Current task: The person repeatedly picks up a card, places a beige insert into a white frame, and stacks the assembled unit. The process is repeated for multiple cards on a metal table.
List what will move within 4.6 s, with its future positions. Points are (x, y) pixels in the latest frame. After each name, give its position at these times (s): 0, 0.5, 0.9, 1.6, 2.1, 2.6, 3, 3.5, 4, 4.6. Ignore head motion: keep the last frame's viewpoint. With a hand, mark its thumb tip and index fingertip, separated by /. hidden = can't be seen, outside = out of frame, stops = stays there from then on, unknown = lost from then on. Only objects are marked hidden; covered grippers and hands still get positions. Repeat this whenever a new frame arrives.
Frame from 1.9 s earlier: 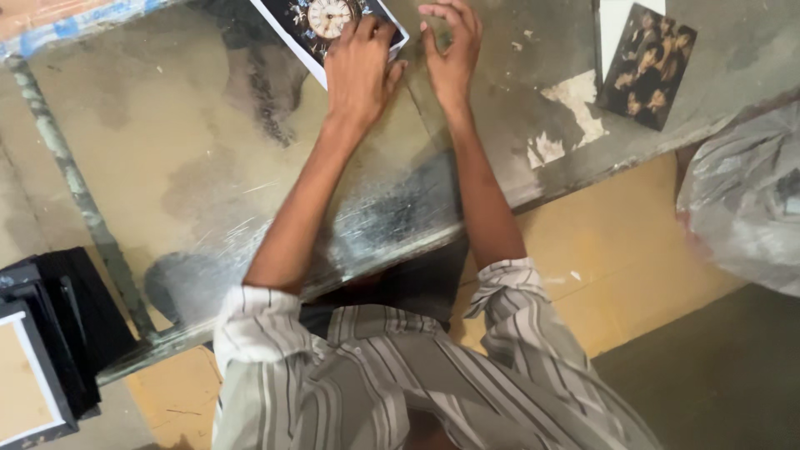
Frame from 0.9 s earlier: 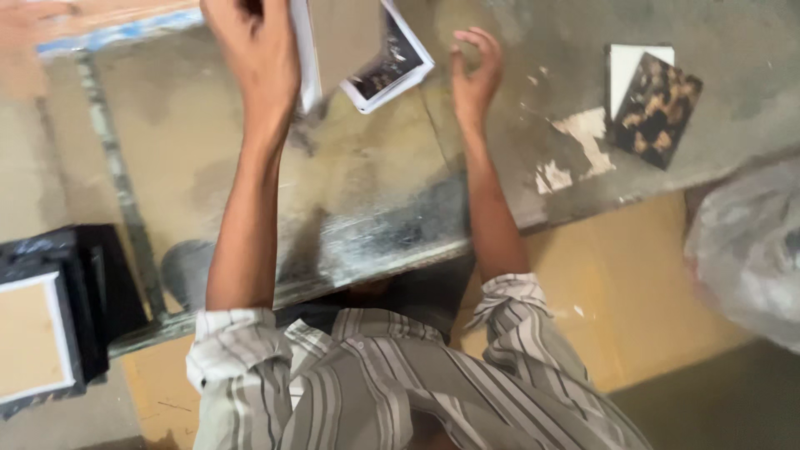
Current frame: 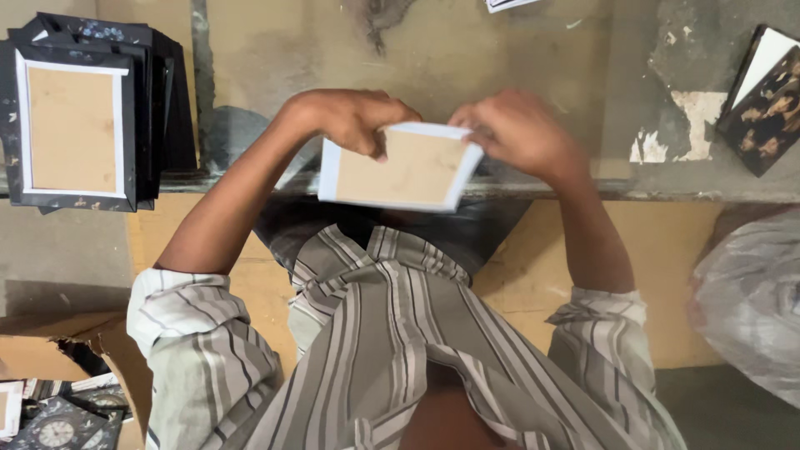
clock-print cover card with beige board: (400, 166) (408, 124) (401, 126) (399, 126) (398, 170) (419, 121) (423, 129) (417, 128) (419, 133) (451, 149)
left hand: (380, 158)/(417, 135) (375, 107)/(401, 74) (379, 116)/(392, 86) (386, 92)/(355, 103) (369, 107)/(392, 52) (392, 108)/(399, 84) (390, 122)/(400, 100) (395, 128)/(396, 114) (342, 134)/(307, 82) (422, 150)/(411, 153)
right hand: (463, 141)/(453, 122) (446, 110)/(439, 78) (407, 138)/(417, 87) (404, 160)/(479, 76) (451, 169)/(452, 153) (454, 106)/(447, 85) (453, 117)/(446, 106) (419, 145)/(420, 115) (475, 160)/(524, 112) (470, 150)/(515, 109)

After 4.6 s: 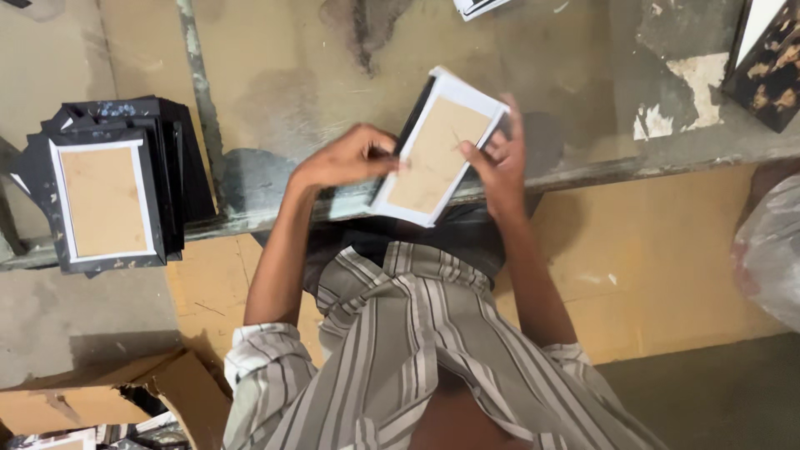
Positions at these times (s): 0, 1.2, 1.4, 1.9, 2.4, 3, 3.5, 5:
clock-print cover card with beige board: (439, 150) (427, 157) (428, 156) (415, 155) (412, 158) (419, 160) (411, 167) (402, 173)
left hand: (406, 156)/(398, 160) (408, 99)/(403, 111) (408, 101)/(407, 103) (384, 93)/(393, 99) (388, 91)/(392, 93) (382, 107)/(389, 100) (395, 142)/(398, 96) (478, 82)/(488, 58)
right hand: (455, 149)/(496, 101) (467, 102)/(459, 101) (463, 99)/(455, 95) (447, 114)/(445, 86) (444, 113)/(444, 86) (440, 107)/(443, 89) (427, 116)/(429, 98) (403, 161)/(477, 90)

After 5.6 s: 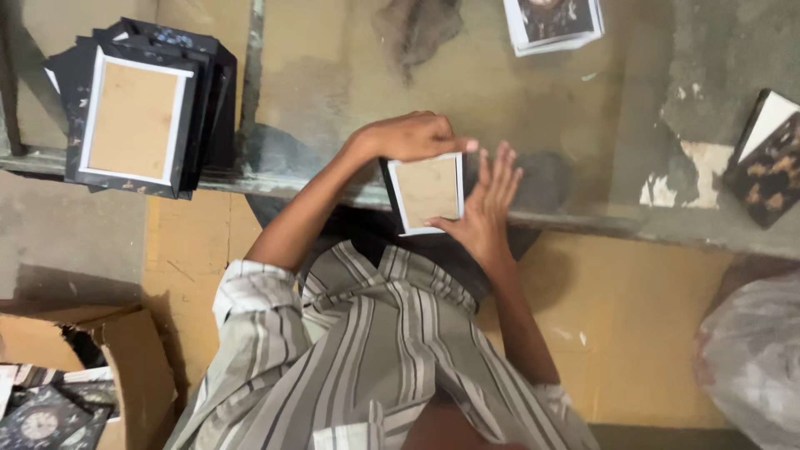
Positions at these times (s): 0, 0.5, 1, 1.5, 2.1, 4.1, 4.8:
clock-print cover card with beige board: (428, 190) (508, 110) (471, 141) (468, 154) (449, 164) (424, 182) (381, 112)
left hand: (466, 140)/(426, 149) (435, 173)/(437, 162) (429, 107)/(448, 112) (445, 125)/(449, 119) (431, 121)/(436, 110) (500, 112)/(513, 87) (377, 120)/(367, 115)
right hand: (425, 220)/(497, 152) (521, 143)/(543, 115) (541, 129)/(511, 124) (522, 130)/(516, 132) (476, 133)/(480, 118) (430, 169)/(495, 118) (418, 199)/(481, 144)

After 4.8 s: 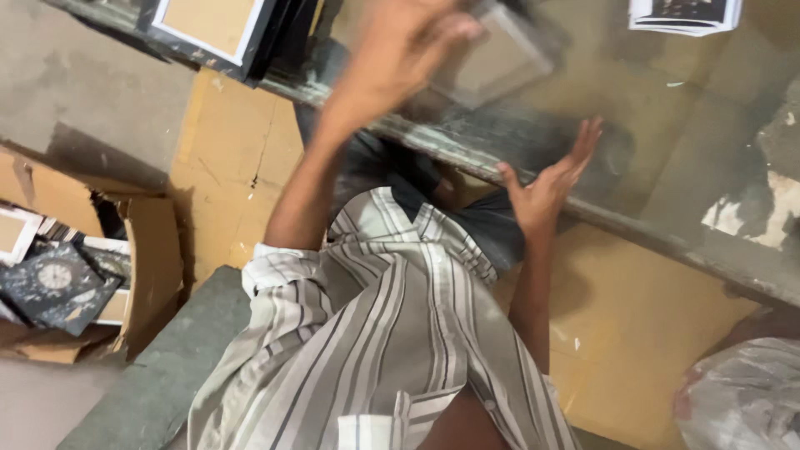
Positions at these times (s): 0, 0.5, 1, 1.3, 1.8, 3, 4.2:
clock-print cover card with beige board: (491, 56) outside stops
clock-print cover card with beige board: (684, 9) (684, 9) (684, 9) (684, 9) outside (528, 200) (522, 135)
left hand: (485, 64)/(472, 55) (259, 104)/(202, 12) (507, 128)/(516, 104) (495, 117)/(500, 98) (493, 113)/(497, 99) (509, 193)/(533, 187) (465, 89)/(471, 84)
right hand: (490, 165)/(582, 126) (511, 153)/(581, 120) (683, 47)/(709, 38) (695, 35)/(701, 37) outside (603, 178)/(589, 148) (566, 154)/(600, 127)

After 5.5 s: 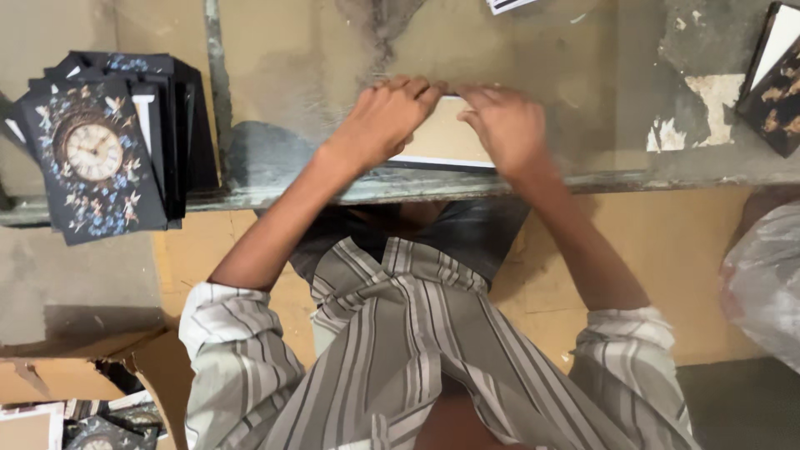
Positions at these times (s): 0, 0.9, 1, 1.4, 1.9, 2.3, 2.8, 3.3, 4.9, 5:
clock-print cover card with beige board: (440, 129) (448, 126) (450, 130) (445, 171) (454, 157) (443, 158) (449, 156) (435, 162) (427, 164) (429, 160)
left hand: (403, 131)/(434, 96) (409, 105)/(401, 71) (434, 94)/(410, 79) (433, 138)/(430, 145) (422, 88)/(434, 118) (429, 99)/(435, 107) (415, 103)/(425, 92) (421, 135)/(424, 106) unknown
right hand: (460, 121)/(459, 95) (429, 165)/(499, 93) (431, 168)/(508, 92) (480, 140)/(506, 91) (510, 97)/(487, 106) (483, 109)/(478, 107) (481, 109)/(482, 92) (446, 141)/(462, 89) (421, 175)/(505, 106) (419, 193)/(492, 108)

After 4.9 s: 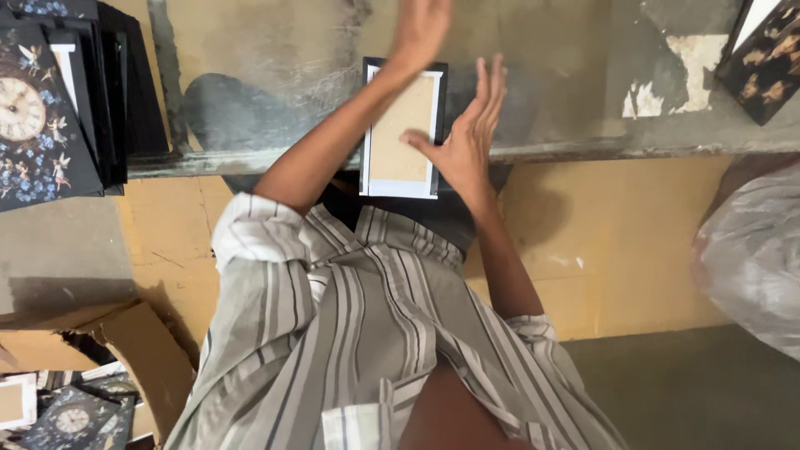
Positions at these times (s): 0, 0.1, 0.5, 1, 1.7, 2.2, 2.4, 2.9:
clock-print cover card with beige board: (404, 129) (406, 125) (429, 85) (460, 87) (438, 89) (416, 116) (414, 121) (404, 126)
right hand: (398, 141)/(483, 64) (396, 161)/(470, 67) (442, 134)/(541, 96) (477, 85)/(474, 78) (491, 61)/(495, 58) (474, 86)/(464, 62) (467, 84)/(460, 70) (435, 81)/(437, 73)

